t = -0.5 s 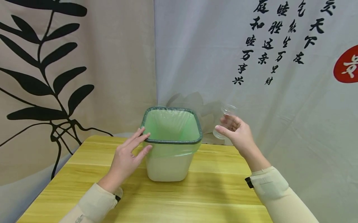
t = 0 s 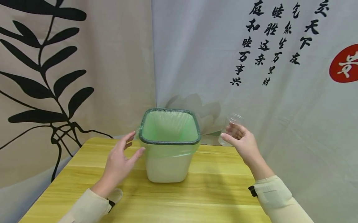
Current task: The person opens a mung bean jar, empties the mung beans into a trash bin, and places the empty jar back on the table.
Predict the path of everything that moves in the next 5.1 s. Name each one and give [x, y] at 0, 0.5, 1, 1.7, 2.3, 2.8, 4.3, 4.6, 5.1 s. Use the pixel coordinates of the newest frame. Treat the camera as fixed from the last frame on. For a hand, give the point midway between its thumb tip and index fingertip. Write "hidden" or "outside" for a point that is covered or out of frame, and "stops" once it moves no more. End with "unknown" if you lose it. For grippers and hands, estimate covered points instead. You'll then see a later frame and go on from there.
clear empty jar: [230, 129] [234, 135] [237, 142] [239, 156] [242, 168] [240, 179] [208, 185] [196, 186] [179, 187]
left hand: [136, 140] [127, 146] [125, 156] [125, 170] [124, 181] [121, 187] [122, 192] [123, 193] [125, 194]
right hand: [222, 128] [226, 133] [228, 140] [230, 154] [233, 166] [230, 176] [200, 185] [189, 185] [172, 186]

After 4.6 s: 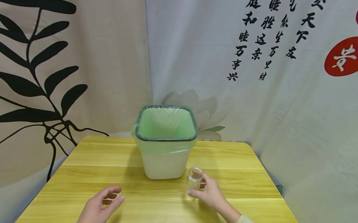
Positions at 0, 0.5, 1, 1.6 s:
clear empty jar: [194, 181] [177, 183] [166, 185] [166, 186]
right hand: [187, 181] [170, 183] [159, 185] [159, 186]

